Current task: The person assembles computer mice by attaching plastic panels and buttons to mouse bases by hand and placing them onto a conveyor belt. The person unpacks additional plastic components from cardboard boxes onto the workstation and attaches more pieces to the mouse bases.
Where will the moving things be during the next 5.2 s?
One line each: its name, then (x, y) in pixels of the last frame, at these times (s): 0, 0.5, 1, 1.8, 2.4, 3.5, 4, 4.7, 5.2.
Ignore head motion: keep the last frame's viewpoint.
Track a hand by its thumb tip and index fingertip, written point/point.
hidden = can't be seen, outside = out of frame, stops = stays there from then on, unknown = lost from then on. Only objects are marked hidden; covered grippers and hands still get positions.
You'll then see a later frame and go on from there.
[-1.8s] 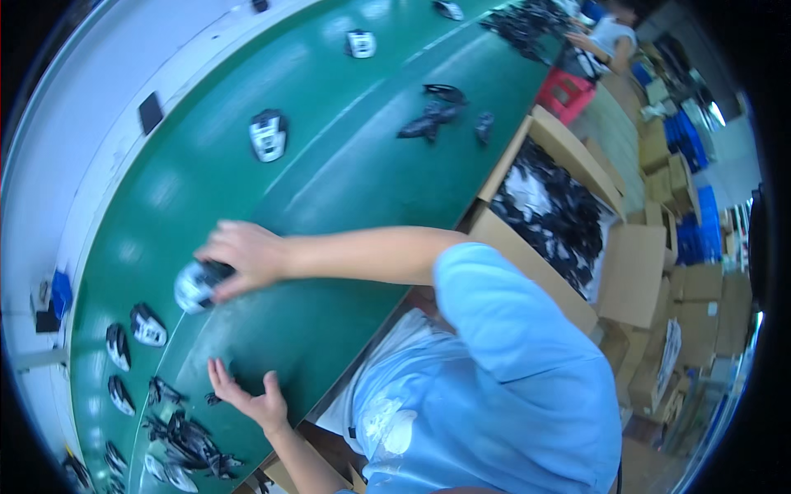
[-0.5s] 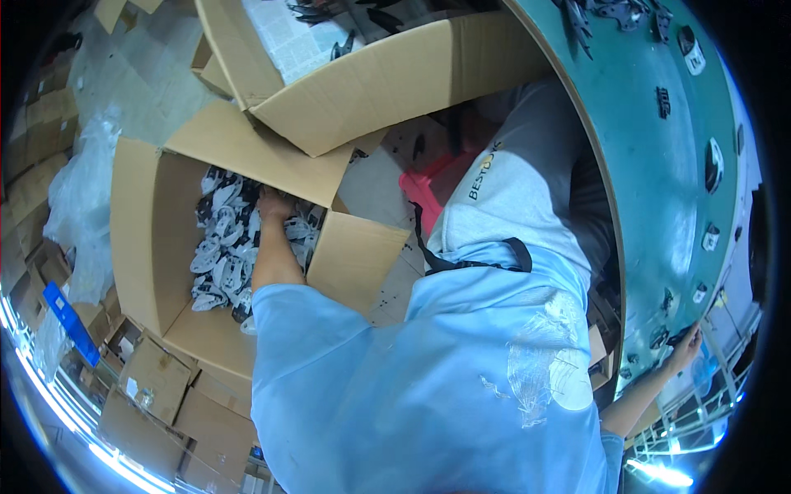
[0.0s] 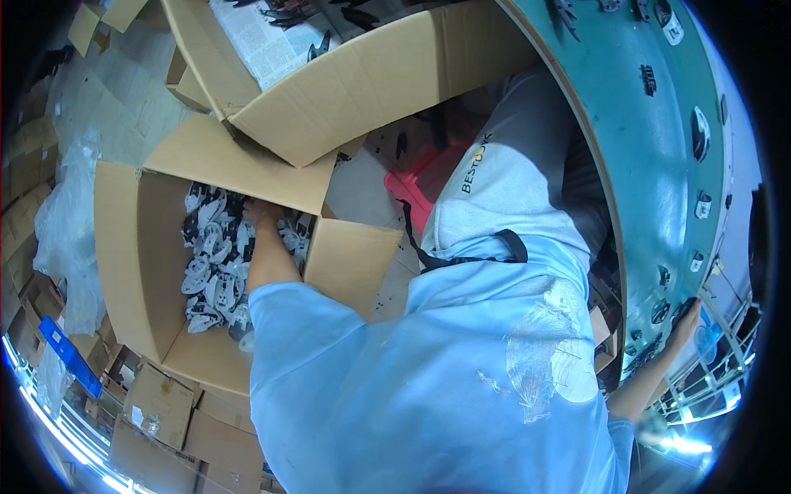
white and black mouse shell: hidden (246, 237) (582, 89) (622, 136) (656, 128) (651, 150) (639, 192) (641, 164) (665, 182)
small black button piece: (648, 80) (648, 80) (648, 80) (660, 189) (644, 173) (666, 176) (680, 233) (634, 168) hidden
wide black side panel: hidden hidden hidden (726, 259) (726, 259) (726, 259) (726, 259) (699, 241) (721, 246)
left hand: (283, 204)/(266, 193) (244, 243)/(254, 225) (614, 99)/(572, 53) (625, 87)/(626, 106) (653, 91)/(667, 137) (650, 108)/(662, 121) (654, 142)/(663, 181) (643, 119)/(657, 168) (638, 116)/(651, 137)
right hand: (695, 299)/(687, 299) (715, 249)/(717, 236) (676, 186)/(687, 170) (675, 184)/(668, 165) (686, 198)/(685, 186) (677, 184)/(666, 171) (685, 236)/(688, 224) (677, 236)/(683, 224) (682, 227)/(689, 204)

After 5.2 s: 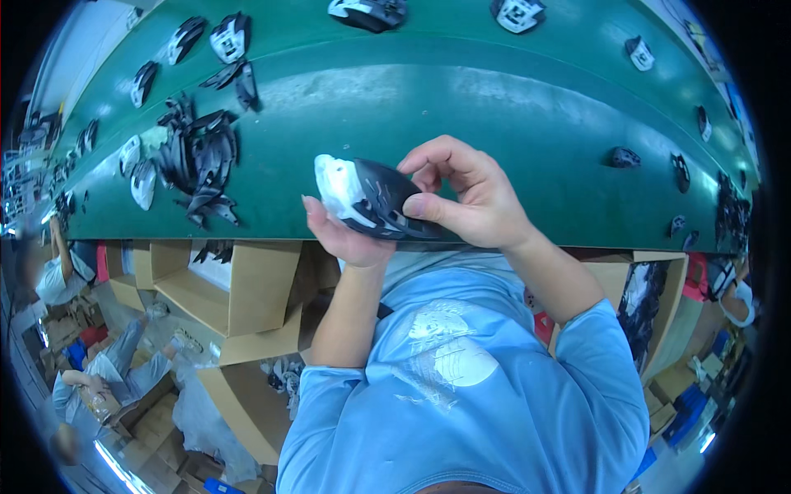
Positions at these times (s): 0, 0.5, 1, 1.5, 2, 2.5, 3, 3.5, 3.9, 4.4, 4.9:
white and black mouse shell: (356, 198) (348, 202) (355, 198) (364, 189) (398, 162) (382, 158) (353, 194) (356, 179) (331, 247) (299, 256) (331, 207)
wide black side panel: (393, 198) (349, 196) (354, 188) (349, 166) hidden hidden hidden hidden hidden hidden hidden
wide black side panel: (622, 157) (622, 157) (622, 157) (622, 157) (622, 157) (622, 157) (622, 157) (610, 149) (616, 132) stops
narrow black curved panel: (247, 86) (247, 86) (247, 86) (247, 86) (247, 86) (247, 86) (247, 86) (247, 86) (247, 86) (286, 101) (341, 193)
left hand: (294, 199)/(343, 163) (327, 217)/(320, 181) (343, 212)/(330, 183) (319, 218)/(333, 176) (408, 179)/(385, 128) (406, 189)/(363, 119) (348, 210)/(362, 142) (333, 173)/(383, 139) (280, 251)/(326, 210) (267, 274)/(270, 225) (331, 224)/(298, 173)
right hand: (409, 202)/(398, 168) (380, 209)/(375, 172) (391, 213)/(377, 186) (377, 240)/(373, 162) (420, 179)/(400, 128) (409, 166)/(397, 128) (396, 223)/(389, 162) (617, 163)/(621, 146) (368, 95)/(335, 85) (293, 106)/(277, 93) (365, 207)/(353, 177)

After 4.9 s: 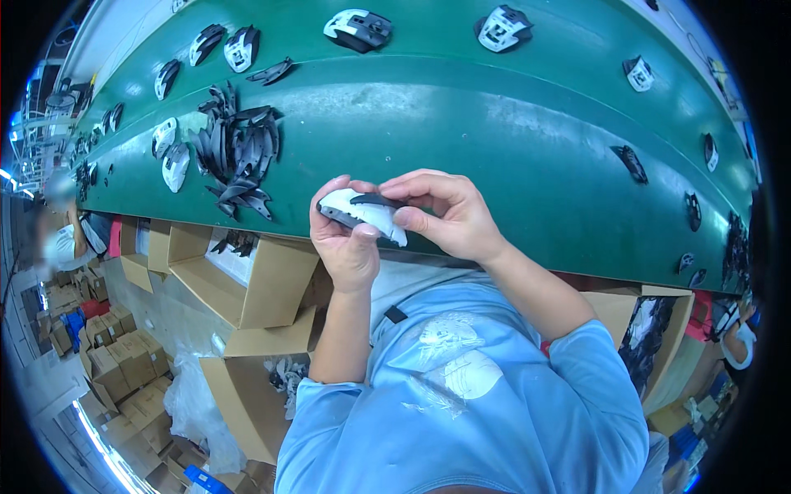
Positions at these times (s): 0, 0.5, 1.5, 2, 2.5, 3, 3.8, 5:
white and black mouse shell: (361, 215) (370, 231) (381, 217) (426, 231) (455, 192) (395, 25) (444, 23) (444, 23)
wide black side panel: (629, 163) (629, 163) (629, 163) (629, 163) (629, 163) (629, 163) (608, 142) (313, 309)
narrow black curved panel: (377, 201) (376, 219) (400, 204) hidden hidden hidden hidden hidden
left hand: (366, 229)/(337, 179) (355, 242)/(356, 201) (394, 211)/(372, 193) (439, 257)/(404, 177) (453, 213)/(443, 162) (407, 49)/(377, 20) (239, 368)/(243, 367) (272, 370)/(255, 366)
right hand: (397, 217)/(388, 188) (404, 240)/(391, 217) (418, 233)/(412, 207) (487, 243)/(434, 180) (472, 219)/(461, 160) (514, 217)/(523, 168) (616, 155)/(615, 146) (335, 305)/(313, 305)

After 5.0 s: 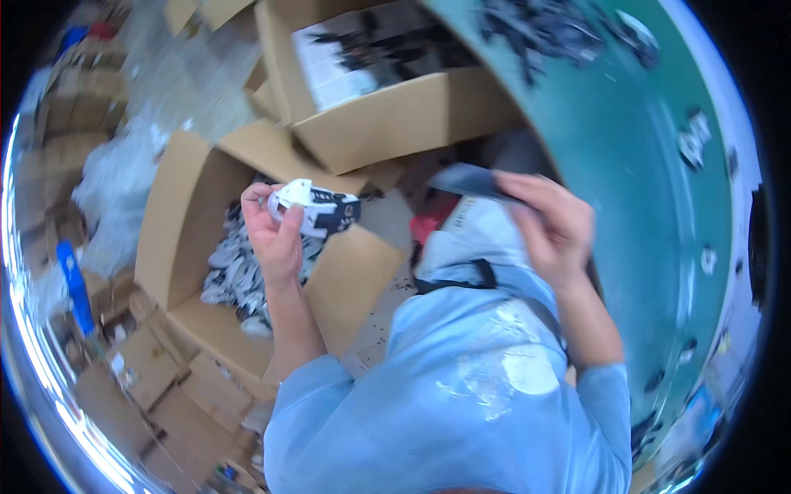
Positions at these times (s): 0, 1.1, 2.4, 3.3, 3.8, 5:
white and black mouse shell: (314, 207) (620, 204) (622, 153) (626, 201) (653, 216) (699, 154)
narrow black curved panel: (595, 16) (595, 16) (623, 165) (631, 201) (642, 231) hidden
left hand: (295, 204)/(269, 183) (597, 213)/(623, 181) (615, 136)/(592, 107) (624, 181)/(609, 154) (650, 216)/(653, 172) (692, 153)/(696, 127)
right hand: (511, 202)/(504, 182) (612, 223)/(632, 190) (620, 188)/(625, 159) (621, 229)/(630, 204) (647, 253)/(632, 191) (672, 348)/(676, 347)

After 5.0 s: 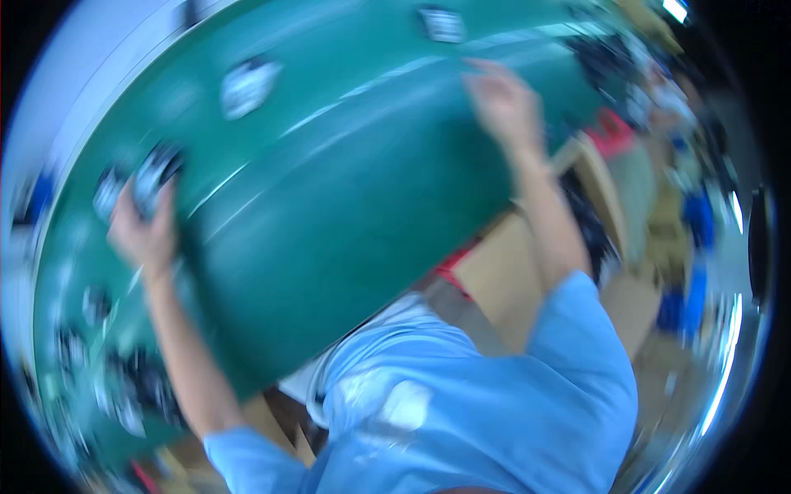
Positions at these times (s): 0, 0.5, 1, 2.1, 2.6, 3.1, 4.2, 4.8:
white and black mouse shell: (157, 179) (121, 210) stops
white and black mouse shell: hidden hidden hidden (271, 463) (215, 400) (228, 379) (247, 298) (227, 328)
wide black side panel: hidden (478, 64) hidden (253, 443) (244, 349) (221, 366) hidden hidden
left hand: (166, 180)/(139, 179) (252, 490)/(255, 489) (358, 423)/(357, 426) (270, 490)/(255, 461) (187, 410)/(189, 383) (218, 397)/(212, 361) (259, 307)/(222, 287) (261, 348)/(195, 311)
right hand: (473, 81)/(475, 68) (487, 49)/(494, 43) (405, 5)/outside (284, 376)/(271, 380) (273, 332)/(263, 323) (252, 372)/(239, 360) (266, 308)/(226, 279) (250, 340)/(215, 299)

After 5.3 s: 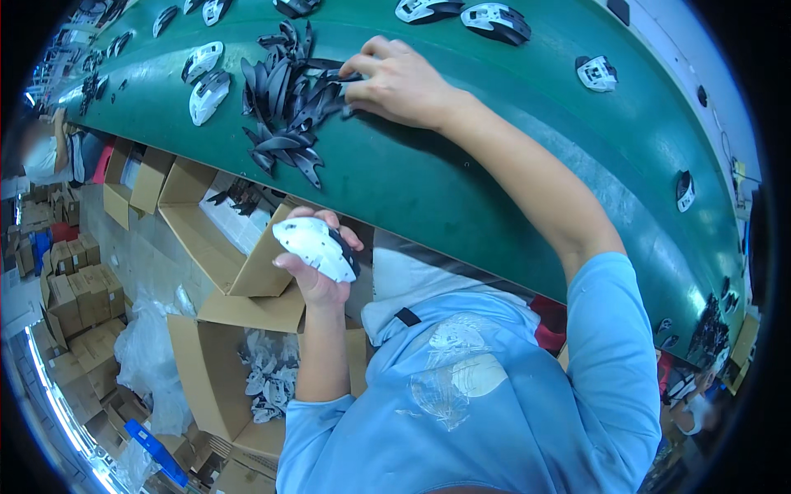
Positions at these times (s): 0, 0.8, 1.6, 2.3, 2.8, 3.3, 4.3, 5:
white and black mouse shell: (316, 248) (373, 211) (419, 225) (440, 216) (504, 206) (532, 166) (621, 104) (621, 104)
white and black mouse shell: (596, 73) (596, 73) (596, 73) (596, 73) (596, 73) (596, 73) (555, 88) (313, 246)
narrow black curved panel: (342, 84) (405, 222) (453, 212) (465, 220) hidden hidden hidden hidden
left hand: (271, 266)/(313, 212) (382, 236)/(346, 180) (433, 216)/(399, 183) (477, 229)/(428, 175) (498, 232)/(507, 176) (500, 219)/(503, 151) (544, 111)/(525, 55) (311, 241)/(292, 223)
right hand: (360, 100)/(351, 94) (429, 219)/(422, 196) (470, 242)/(468, 210) (478, 254)/(479, 219) (520, 237)/(534, 174) (541, 200)/(563, 152) (603, 235)/(604, 226) (351, 112)/(347, 98)

